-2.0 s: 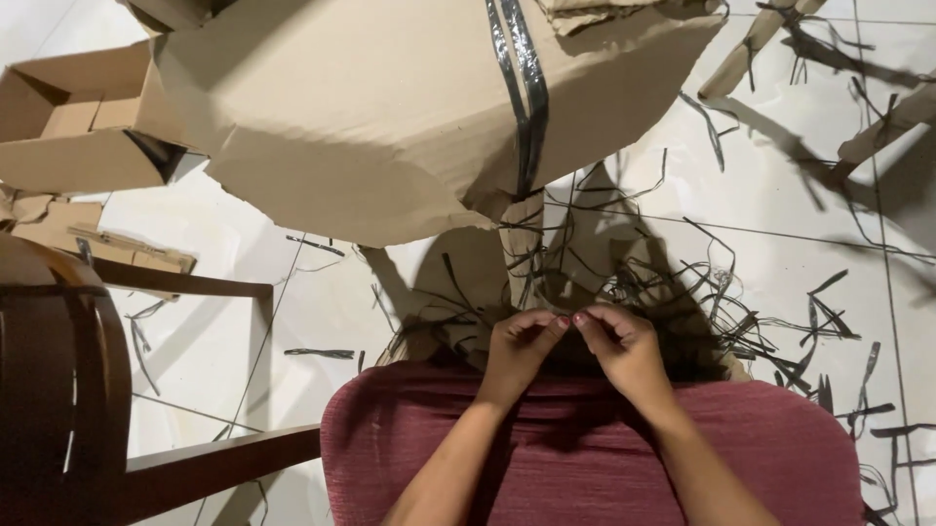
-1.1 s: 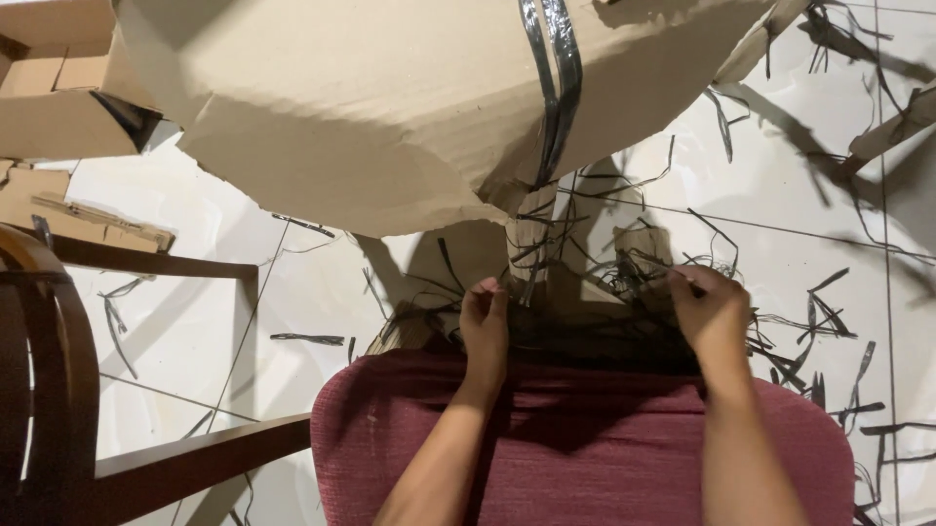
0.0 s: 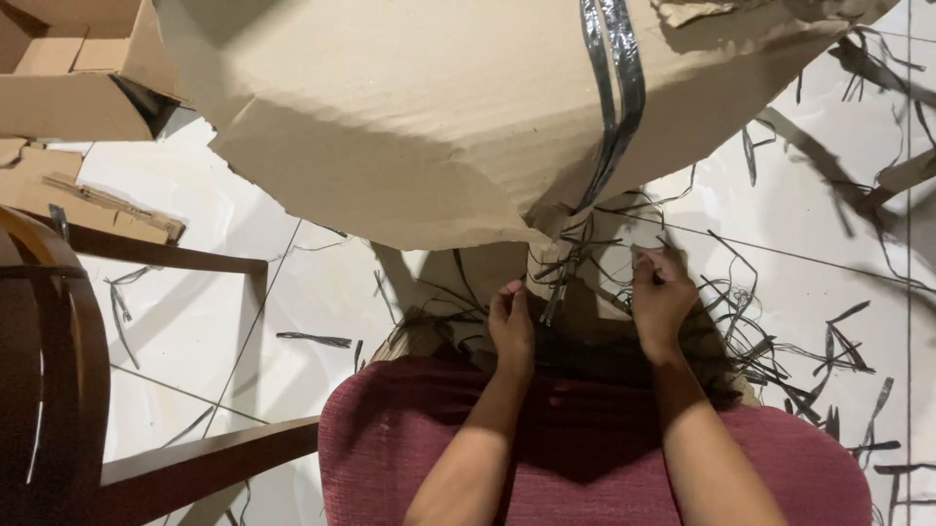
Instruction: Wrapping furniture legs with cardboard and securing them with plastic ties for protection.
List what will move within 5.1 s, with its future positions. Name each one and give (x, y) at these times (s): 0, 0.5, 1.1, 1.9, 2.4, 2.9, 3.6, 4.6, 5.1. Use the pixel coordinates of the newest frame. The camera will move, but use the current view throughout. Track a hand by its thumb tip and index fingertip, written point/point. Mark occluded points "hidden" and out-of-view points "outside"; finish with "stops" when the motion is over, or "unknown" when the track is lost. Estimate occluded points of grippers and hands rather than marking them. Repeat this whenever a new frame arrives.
black plastic tie: (607, 245) (579, 257) (557, 281) (556, 323) (558, 315) (552, 311) (547, 321) (549, 306) (557, 311)
left hand: (518, 292)/(518, 285) (520, 291)/(508, 279) (515, 290)/(520, 282) (559, 324)/(560, 328) (550, 325)/(568, 322) (541, 315)/(547, 309) (544, 324)/(544, 332) (513, 310)/(520, 314) (530, 304)/(540, 312)
right hand: (646, 259)/(642, 248) (601, 263)/(604, 258) (575, 281)/(579, 271) (568, 337)/(568, 338) (567, 327)/(567, 310) (573, 316)/(561, 314) (565, 328)/(555, 322) (577, 291)/(573, 290) (587, 297)/(582, 295)

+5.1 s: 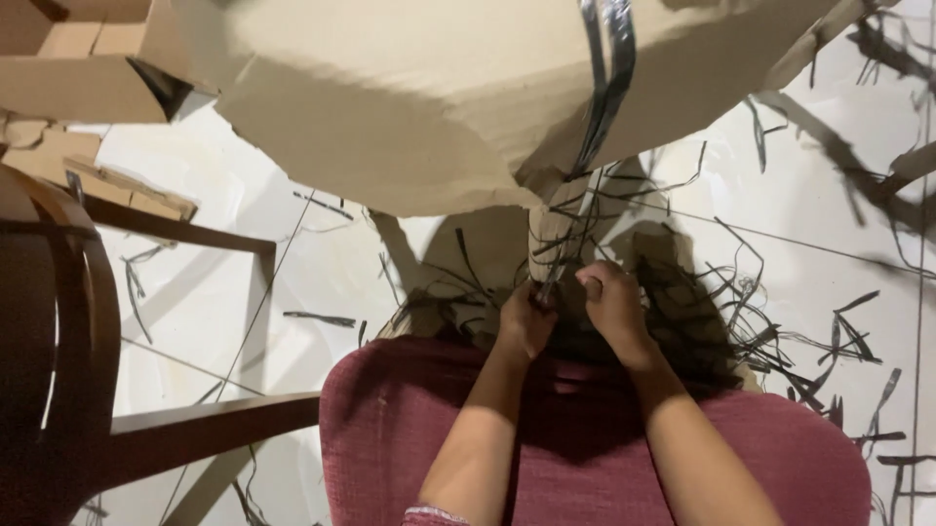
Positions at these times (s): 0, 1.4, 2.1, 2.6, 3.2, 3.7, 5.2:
left hand: (530, 280)/(539, 288) (559, 281)/(554, 286) (560, 284)/(552, 291) (560, 282)/(552, 287) (555, 286)/(550, 289) (554, 284)/(552, 288) (536, 284)/(535, 285)
right hand: (586, 271)/(581, 269) (574, 300)/(571, 295) (569, 279)/(566, 269) (554, 280)/(561, 275) (560, 279)/(563, 274) (558, 283)/(560, 275) (569, 276)/(569, 268)

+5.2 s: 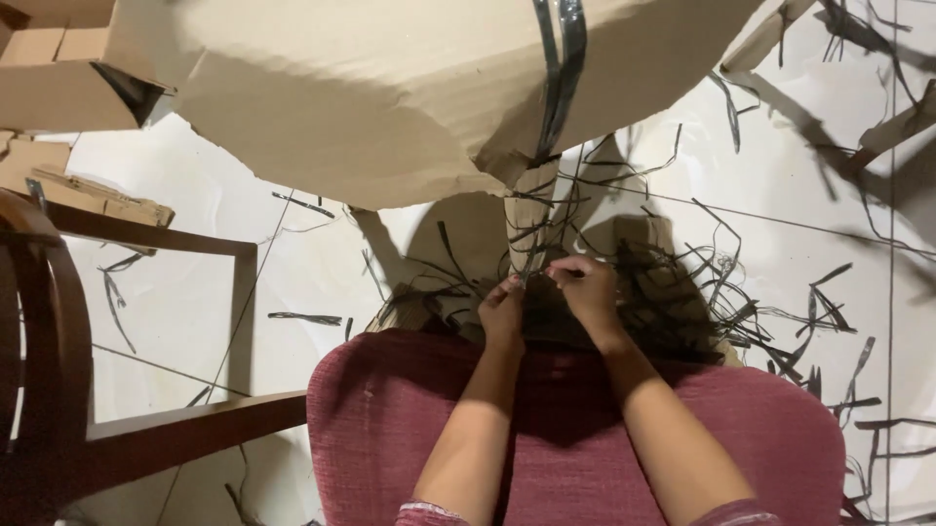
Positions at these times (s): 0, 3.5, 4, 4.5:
left hand: (521, 279)/(520, 280) outside outside outside
right hand: (553, 269)/(552, 261) (587, 391)/(588, 376) (648, 358)/(630, 345) (574, 352)/(559, 337)

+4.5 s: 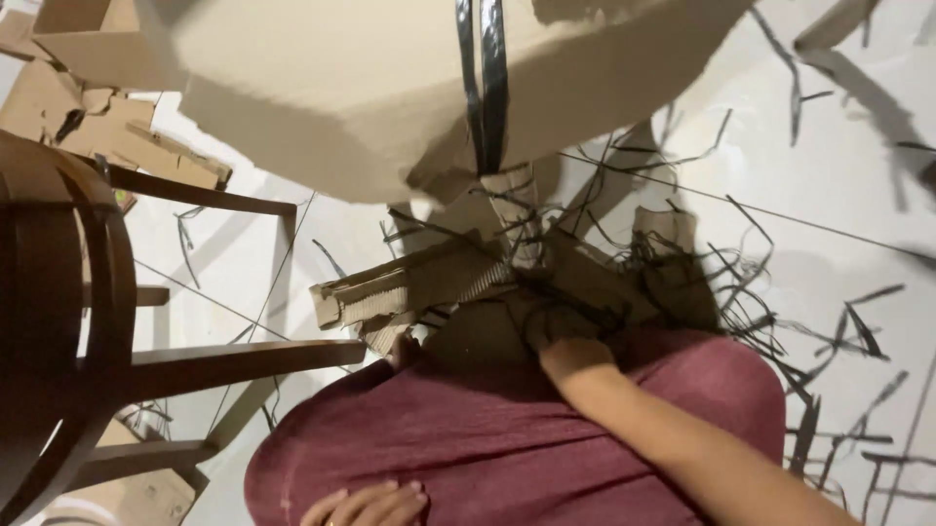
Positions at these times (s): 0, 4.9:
left hand: (398, 504)/(421, 497) outside
right hand: (556, 346)/(546, 329) outside

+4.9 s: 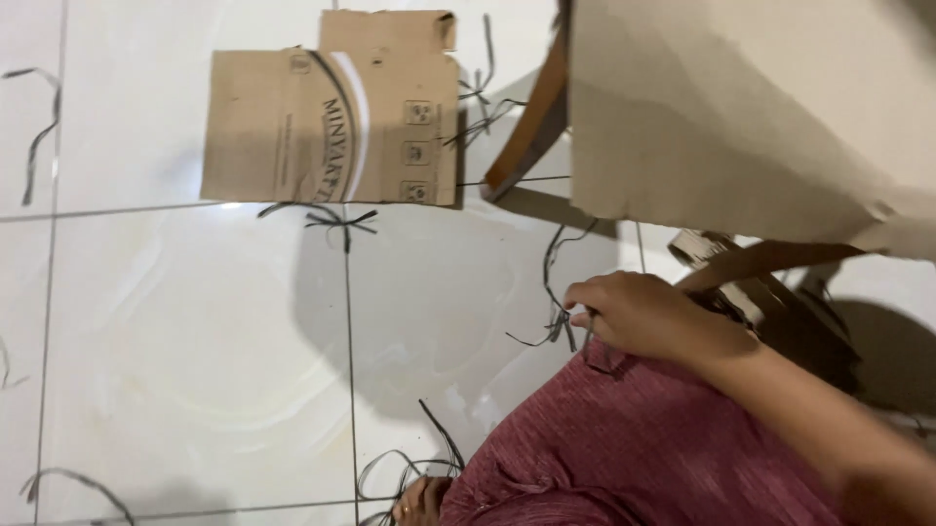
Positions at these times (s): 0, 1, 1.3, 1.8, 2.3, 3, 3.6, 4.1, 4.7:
curved black plastic tie: (594, 352) (499, 361) (488, 382) stops
black plastic strip: hidden hidden hidden outside (694, 443) (533, 452) (420, 457) (719, 403) hidden
wooden chair with cardboard-covered seat: (760, 124) (760, 124) (760, 124) (760, 124) (760, 124) (760, 124) (760, 124) (760, 124) (801, 94)
left hand: (461, 500)/(452, 483) (446, 485)/(439, 480) outside outside outside (561, 509)/(565, 511) (540, 525)/outside (525, 511)/(525, 498) (738, 339)/(714, 299)
right hand: (573, 324)/(577, 317) (501, 409)/(489, 385) (588, 501)/(578, 468) outside (708, 430)/(704, 410) (412, 508)/(396, 514) (394, 446)/(412, 434) (737, 376)/(732, 378) (713, 304)/(738, 257)

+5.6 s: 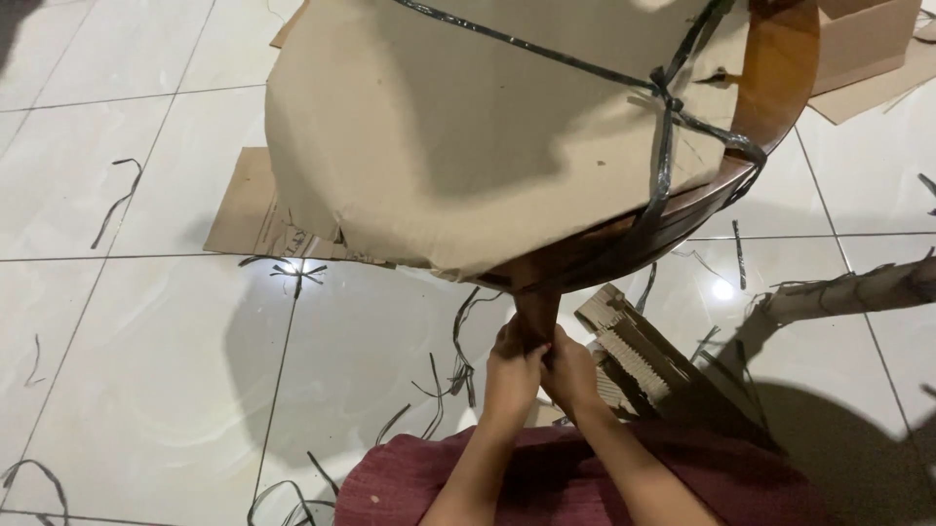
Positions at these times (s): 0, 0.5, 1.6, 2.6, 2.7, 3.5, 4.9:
black plastic strip: hidden (574, 398) hidden (602, 304) (626, 303) (549, 337) (573, 351)
wooden chair with cardboard-covered seat: (526, 146) (522, 167) stops
rolled cardboard sleeve: hidden (608, 384) (627, 396) (542, 333) (544, 334) (541, 323) (538, 361)
left hand: (548, 342)/(522, 315) (550, 409)/(540, 392) (603, 428)/(595, 351) (534, 340)/(518, 329) (534, 338)/(519, 328) (518, 316)/(505, 298) (541, 347)/(506, 336)
right hand: (539, 359)/(546, 340) (597, 402)/(601, 400) (620, 414)/(612, 389) (587, 327)/(616, 314) (620, 316)/(639, 316) (548, 316)/(563, 323) (612, 373)/(608, 340)

